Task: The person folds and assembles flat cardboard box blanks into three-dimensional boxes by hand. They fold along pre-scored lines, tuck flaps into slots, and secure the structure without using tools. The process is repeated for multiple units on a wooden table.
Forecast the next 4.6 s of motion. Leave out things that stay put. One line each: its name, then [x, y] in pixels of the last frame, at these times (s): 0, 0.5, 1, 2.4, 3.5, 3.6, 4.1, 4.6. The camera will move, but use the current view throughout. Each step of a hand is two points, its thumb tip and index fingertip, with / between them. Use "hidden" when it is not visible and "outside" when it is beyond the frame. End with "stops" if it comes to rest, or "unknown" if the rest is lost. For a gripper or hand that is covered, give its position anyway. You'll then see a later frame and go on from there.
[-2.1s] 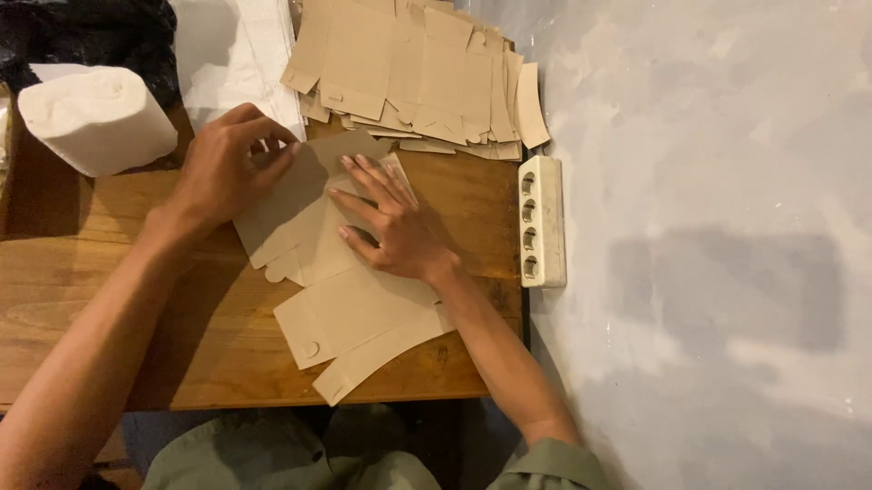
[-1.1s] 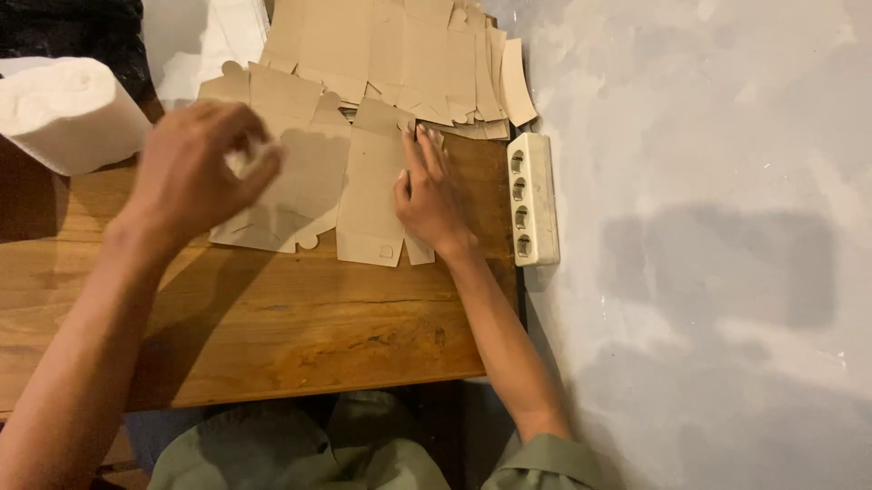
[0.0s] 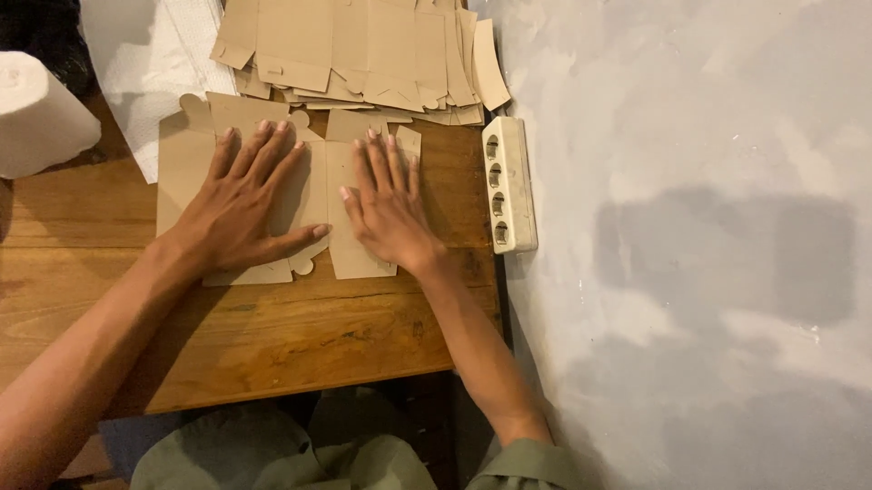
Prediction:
flat brown cardboard box blank: [289, 191] [296, 190] [294, 190] [293, 210] [266, 210] stops
left hand: [326, 238]/[304, 147] [324, 236]/[306, 140] [324, 232]/[306, 141] [352, 282]/[358, 193] [366, 278]/[360, 166] [366, 280]/[364, 171] [365, 283]/[369, 182] [363, 281]/[369, 181]
right hand: [344, 191]/[356, 145] [363, 174]/[389, 122] [366, 167]/[372, 128] [432, 141]/[430, 132] [368, 210]/[366, 169] [368, 210]/[365, 170] [375, 223]/[394, 222] [384, 269]/[400, 282]

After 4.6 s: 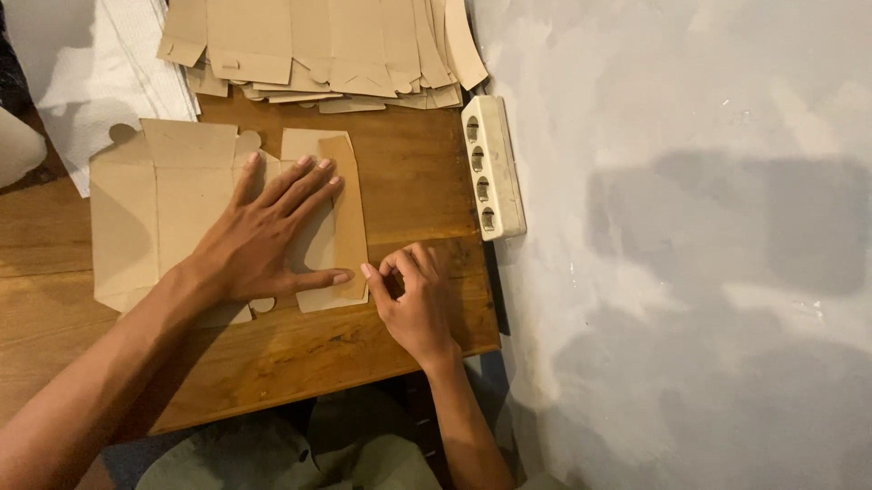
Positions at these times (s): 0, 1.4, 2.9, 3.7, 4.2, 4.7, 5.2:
left hand: [345, 282]/[341, 176] [346, 280]/[338, 195] [346, 285]/[335, 210] stops
right hand: [366, 268]/[384, 280] [355, 176]/[377, 183] [361, 291]/[375, 290] [351, 212]/[378, 210] [349, 158]/[380, 163] [353, 179]/[374, 184] [357, 251]/[376, 243]

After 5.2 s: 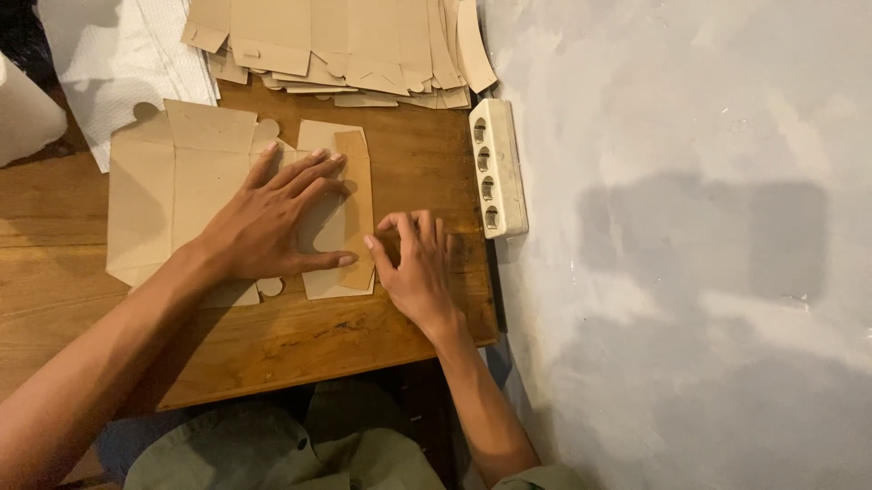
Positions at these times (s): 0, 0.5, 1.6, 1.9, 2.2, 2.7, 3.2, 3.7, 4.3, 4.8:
right hand: [366, 240]/[385, 234] [370, 257]/[385, 251] [365, 145]/[385, 149] [367, 167]/[385, 164] [368, 197]/[386, 189] [370, 240]/[387, 224] [368, 259]/[387, 242] [365, 217]/[384, 207] [365, 164]/[384, 161] [365, 162]/[383, 159]

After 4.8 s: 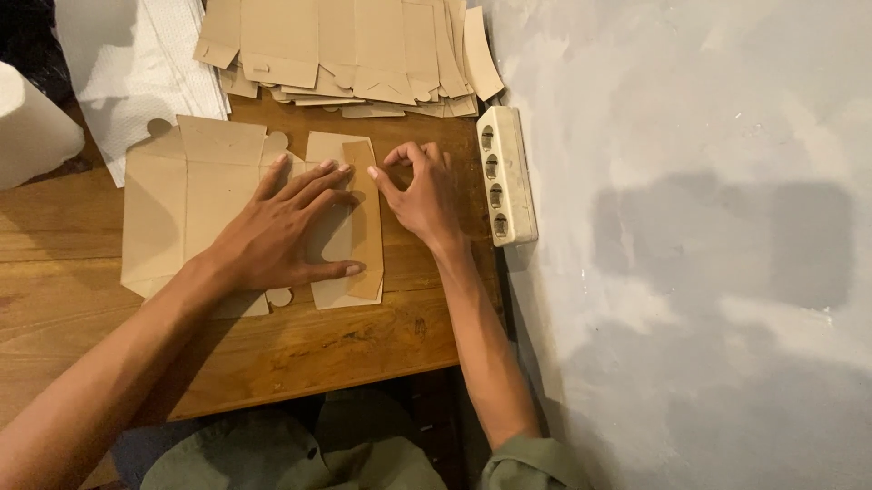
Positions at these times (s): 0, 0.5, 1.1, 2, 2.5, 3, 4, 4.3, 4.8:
left hand: [359, 279]/[357, 207] [360, 281]/[357, 210] [360, 283]/[356, 209] [363, 276]/[357, 204] [358, 277]/[357, 207] [359, 279]/[356, 207] [359, 280]/[355, 208] [359, 280]/[354, 208] [359, 265]/[345, 175]
right hand: [372, 172]/[390, 168] [375, 219]/[392, 207] [378, 267]/[391, 256] [373, 163]/[389, 164] [379, 217]/[388, 186] [387, 260]/[382, 196] [374, 169]/[391, 172] [377, 175]/[391, 172] [374, 225]/[374, 191]

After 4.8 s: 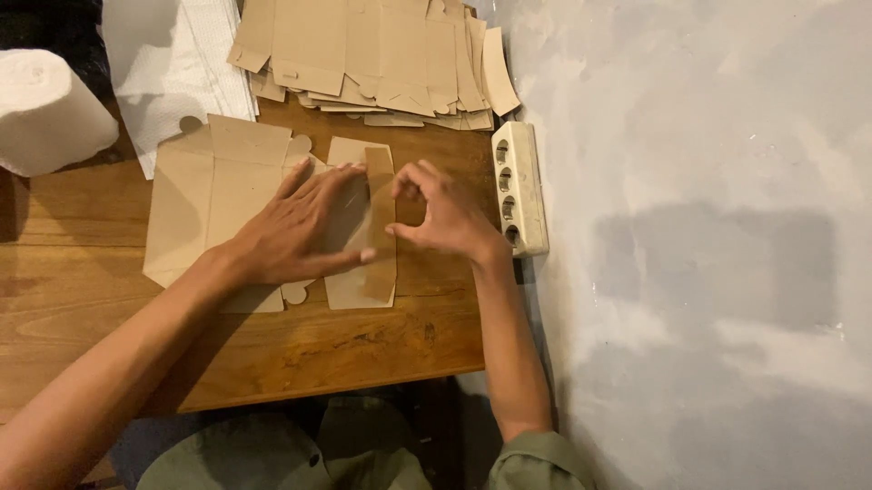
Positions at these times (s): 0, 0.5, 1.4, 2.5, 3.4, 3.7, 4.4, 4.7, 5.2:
flat brown cardboard box blank: [272, 215] [297, 218] [313, 157] [287, 193] [318, 272] [313, 288] [305, 289] stops
left hand: [376, 266]/[367, 179] [309, 166]/[340, 148] [187, 108]/[148, 88] [337, 219]/[335, 161] [374, 271]/[366, 218] [377, 276]/[375, 203] [399, 320]/[408, 253] [397, 320]/[405, 238] [400, 320]/[403, 236]
right hand: [391, 229]/[393, 196] [424, 184]/[422, 197] [473, 138]/[482, 136] [404, 210]/[421, 203] [437, 281]/[443, 253] [445, 310]/[424, 271] [418, 300]/[424, 273] [416, 259]/[431, 243] [415, 226]/[437, 229]

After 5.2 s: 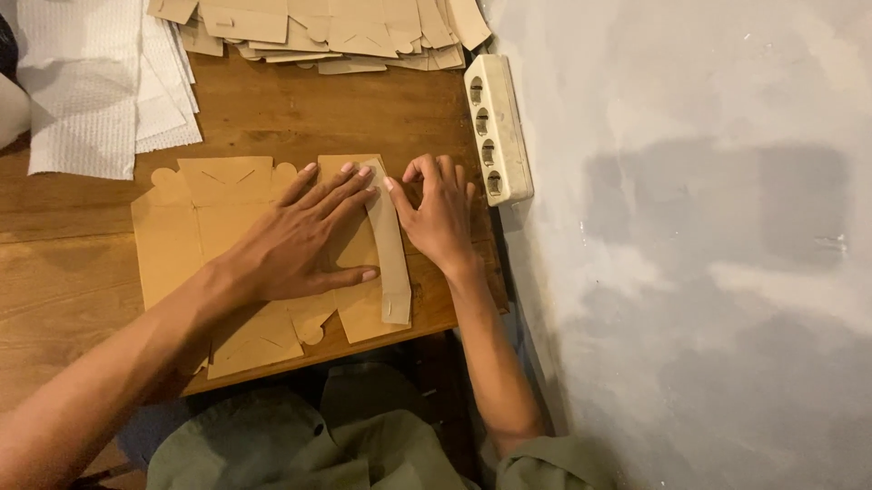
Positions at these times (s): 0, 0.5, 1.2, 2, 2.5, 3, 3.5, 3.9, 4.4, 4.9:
flat brown cardboard box blank: [272, 259] [274, 262] [273, 262] [278, 264] [298, 279] [300, 293] [297, 281] [299, 286] [300, 292] [300, 284]
left hand: [381, 283]/[375, 195] [379, 284]/[373, 198] [379, 286]/[375, 197] [382, 283]/[373, 203] [400, 290]/[393, 215] [410, 286]/[397, 223] [407, 282]/[391, 224] stops
right hand: [387, 183]/[411, 184] [392, 225]/[410, 217] [406, 294]/[421, 282] [393, 223]/[408, 209] [425, 286]/[427, 264] [427, 279]/[428, 265] [399, 190]/[408, 167] [403, 224]/[415, 194] [424, 310]/[430, 278] [416, 254]/[429, 223]

